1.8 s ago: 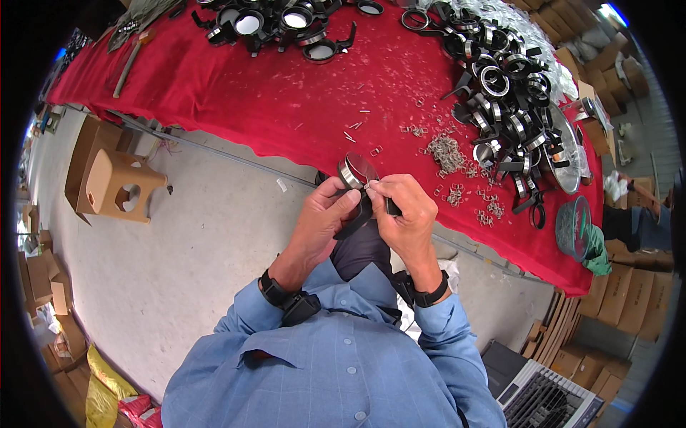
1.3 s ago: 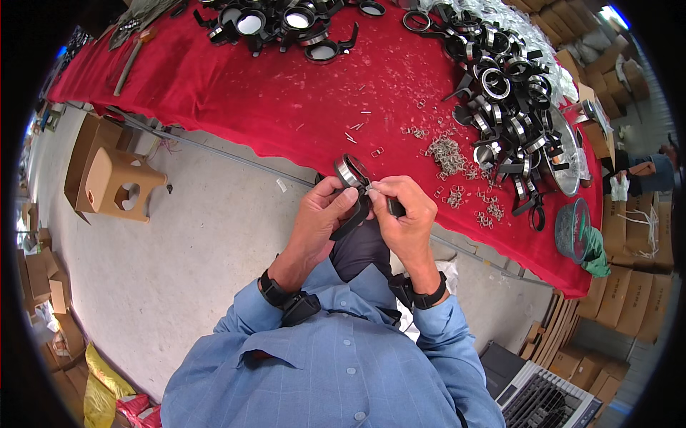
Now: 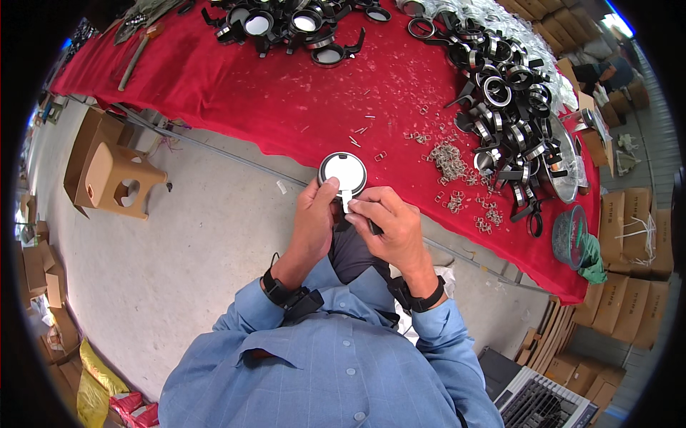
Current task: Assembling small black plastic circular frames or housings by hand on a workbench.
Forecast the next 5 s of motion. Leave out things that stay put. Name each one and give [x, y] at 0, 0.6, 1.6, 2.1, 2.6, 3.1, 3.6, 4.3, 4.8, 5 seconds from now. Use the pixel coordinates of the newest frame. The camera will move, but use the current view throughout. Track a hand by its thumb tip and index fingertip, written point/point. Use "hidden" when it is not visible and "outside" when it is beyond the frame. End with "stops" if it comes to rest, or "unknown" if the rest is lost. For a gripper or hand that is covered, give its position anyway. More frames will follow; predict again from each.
black ring frame with steel band and handle: [343, 177] [362, 189] [350, 191] [348, 194] [343, 195] [345, 195] [347, 198] [346, 200] [339, 201] [341, 200]
round steel lid with thumb tab: [343, 172] [364, 186] [353, 184] [351, 186] hidden hidden hidden hidden hidden hidden
small black-handled tool: [374, 226] [401, 196] [393, 169] [395, 171] [373, 198] [373, 199] [366, 202] [366, 201] [358, 202] [359, 200]
small wire spring: [381, 156] [381, 156] [379, 164] [378, 170] [345, 191] [347, 193] [347, 196] [346, 198] hidden hidden
left hand: [329, 176]/[341, 170] [351, 200]/[353, 174] [327, 189]/[342, 184] [327, 189]/[341, 185] [330, 188]/[341, 183] [335, 191]/[345, 187] [338, 192]/[348, 190] [338, 197]/[348, 193] [333, 198]/[340, 196] [335, 195]/[343, 194]
right hand: [355, 215]/[356, 206] [389, 182]/[383, 178] [384, 167]/[390, 163] [386, 170]/[388, 164] [357, 191]/[355, 187] [359, 195]/[361, 191] [358, 199]/[362, 194] [357, 199]/[361, 195] [348, 201]/[352, 195] [352, 198]/[354, 193]

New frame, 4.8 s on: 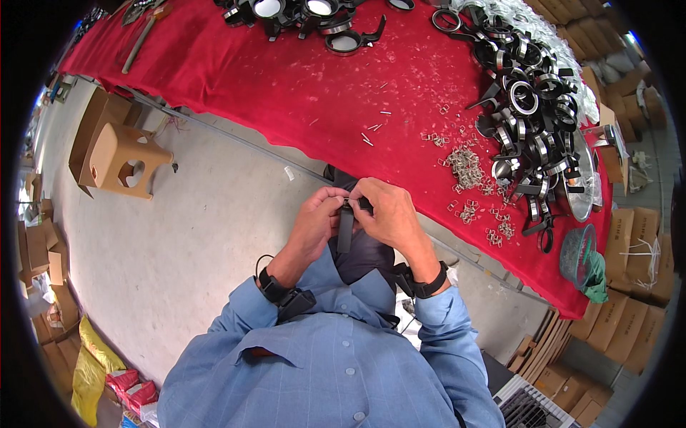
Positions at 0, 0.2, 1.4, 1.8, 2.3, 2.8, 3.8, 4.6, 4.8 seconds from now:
small black-handled tool: [366, 204] [367, 202] [378, 206] [379, 211] [373, 212] [376, 209] [382, 144] [382, 196] [373, 206]
thin steel hinge pin: [368, 139] [368, 139] [368, 139] [368, 139] [368, 139] [368, 139] [368, 138] [348, 187] [341, 198]
left hand: [339, 197]/[347, 195] [342, 195]/[350, 193] [345, 195]/[356, 192] [342, 200]/[354, 195] [341, 204]/[352, 198] [341, 202]/[350, 192] [328, 202]/[334, 189] stops
right hand: [356, 203]/[360, 197] [359, 200]/[363, 195] [364, 202]/[367, 198] [362, 206]/[366, 202] [358, 210]/[361, 206] [358, 206]/[358, 202] [376, 146]/[380, 142] [362, 189]/[360, 182] [351, 199]/[351, 194]

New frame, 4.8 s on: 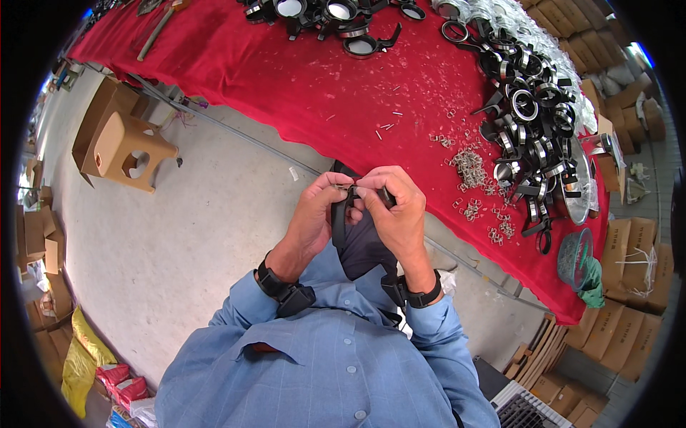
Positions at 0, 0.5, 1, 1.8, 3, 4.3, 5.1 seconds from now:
black ring frame with steel band and handle: [352, 192] [353, 190] [353, 189] [353, 181] [331, 159] [349, 164] [353, 163]
round steel lid with thumb tab: [356, 182] [358, 181] [359, 179] [356, 175] [333, 156] [353, 163] [355, 163]
small black-handled tool: [386, 197] [391, 199] [381, 205] [399, 196] [366, 195] [376, 197] [377, 194]
left hand: [340, 192]/[349, 181] [342, 191]/[351, 180] [343, 192]/[350, 179] [345, 189]/[351, 177] [356, 201]/[342, 177] [356, 209]/[355, 155] [362, 192]/[351, 147]
right hand: [365, 190]/[366, 184] [367, 193]/[369, 187] [364, 193]/[367, 192] [388, 190]/[386, 177] [340, 201]/[363, 197] [356, 197]/[373, 188] [355, 201]/[377, 185]

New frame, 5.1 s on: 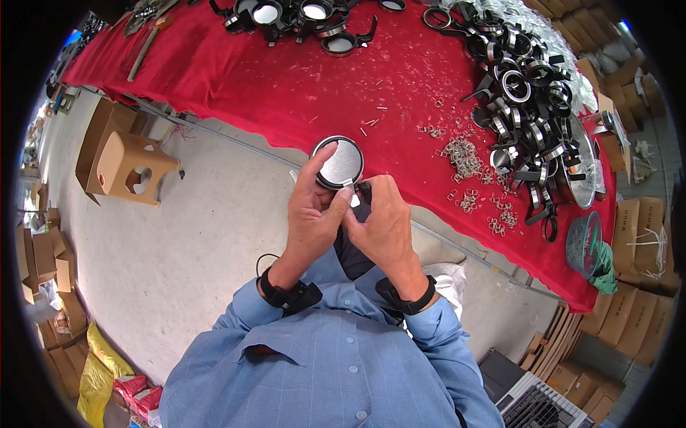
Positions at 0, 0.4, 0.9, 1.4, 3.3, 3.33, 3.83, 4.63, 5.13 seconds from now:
black ring frame with steel band and handle: [337, 164] [340, 166] [332, 159] [336, 169] [310, 161] [310, 162] [330, 159] hidden hidden
round steel lid with thumb tab: [339, 163] [342, 163] [332, 155] [336, 161] [313, 159] [312, 160] [331, 158] hidden hidden
left hand: [348, 191]/[332, 147] [351, 188]/[337, 147] [340, 190]/[343, 166] [331, 185]/[334, 166] [350, 207]/[316, 174] [351, 209]/[313, 174] [355, 209]/[330, 167] [360, 53]/[355, 26] [380, 134]/[387, 126]
right hand: [343, 202]/[364, 184] [346, 201]/[363, 193] [350, 197]/[367, 179] [366, 193]/[364, 185] [329, 200]/[350, 191] [328, 201]/[352, 189] [344, 196]/[362, 186] [463, 127]/[464, 102] [464, 108]/[464, 89]

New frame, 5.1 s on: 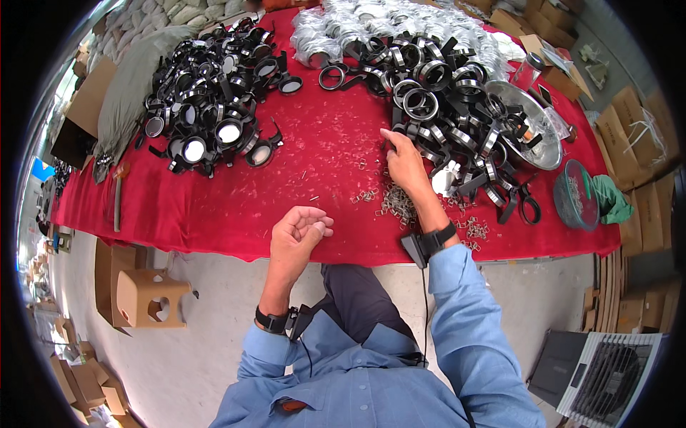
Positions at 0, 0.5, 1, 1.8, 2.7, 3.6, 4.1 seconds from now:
small black-handled tool: hidden hidden hidden hidden [426, 172] [414, 214] [406, 242]
black ring frame with steel band and handle: [401, 128] [385, 151] [353, 170] [337, 148] [321, 197] [320, 223] [327, 232]
round steel lid with thumb tab: hidden hidden [405, 161] [404, 157] [393, 150] [333, 239] [350, 220]
black ring frame with steel band and handle: hidden [409, 144] [343, 141] [335, 150] stops
black ring frame with steel band and handle: hidden [412, 155] [354, 152] [333, 159] stops
left hand: [320, 225]/[323, 213] [314, 219]/[319, 210] [319, 178]/[336, 179] [324, 176]/[319, 157] [330, 224]/[325, 208] [326, 239]/[329, 229] [331, 257]/[336, 236]
right hand: [393, 151]/[386, 132] [373, 171]/[364, 156] [351, 214]/[340, 200] [432, 165]/[428, 155] [407, 168]/[407, 164] [371, 239]/[369, 245] [381, 233]/[383, 229]

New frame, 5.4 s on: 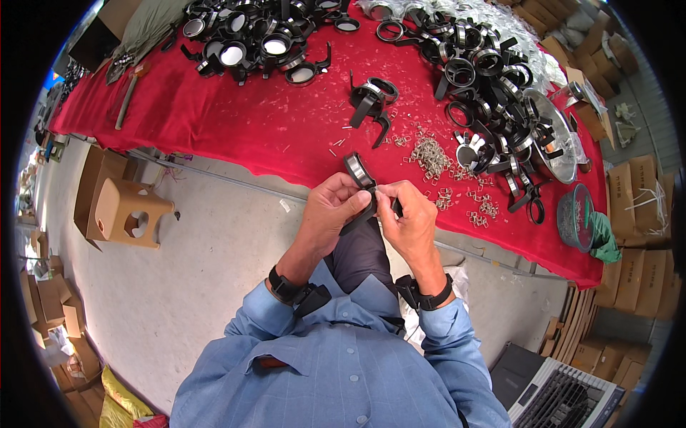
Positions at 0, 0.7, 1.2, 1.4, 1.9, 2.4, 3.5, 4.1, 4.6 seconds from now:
small black-handled tool: [396, 207] hidden hidden hidden hidden hidden [388, 190] [380, 197] [378, 197]
black ring frame with steel band and handle: [359, 172] [359, 180] [365, 185] [364, 188] [355, 182] [341, 180] [347, 194] [342, 194] [340, 194]
round steel lid with thumb tab: [364, 169] [360, 179] [365, 184] [365, 187] [356, 178] [342, 176] [349, 184] hidden hidden
left hand: [364, 195]/[365, 184] [352, 194]/[363, 180] [352, 192]/[369, 187] [352, 196]/[366, 187] [343, 204]/[354, 190] [327, 197]/[338, 184] [332, 192]/[344, 183] [339, 194]/[346, 183] [340, 196]/[346, 186]
right hand: [382, 194]/[385, 192] [384, 187]/[388, 178] [378, 190]/[373, 183] [379, 191]/[372, 184] [400, 147]/[398, 152] [399, 122]/[401, 117] [365, 187]/[364, 186] [356, 196]/[357, 193] [356, 197]/[356, 194]

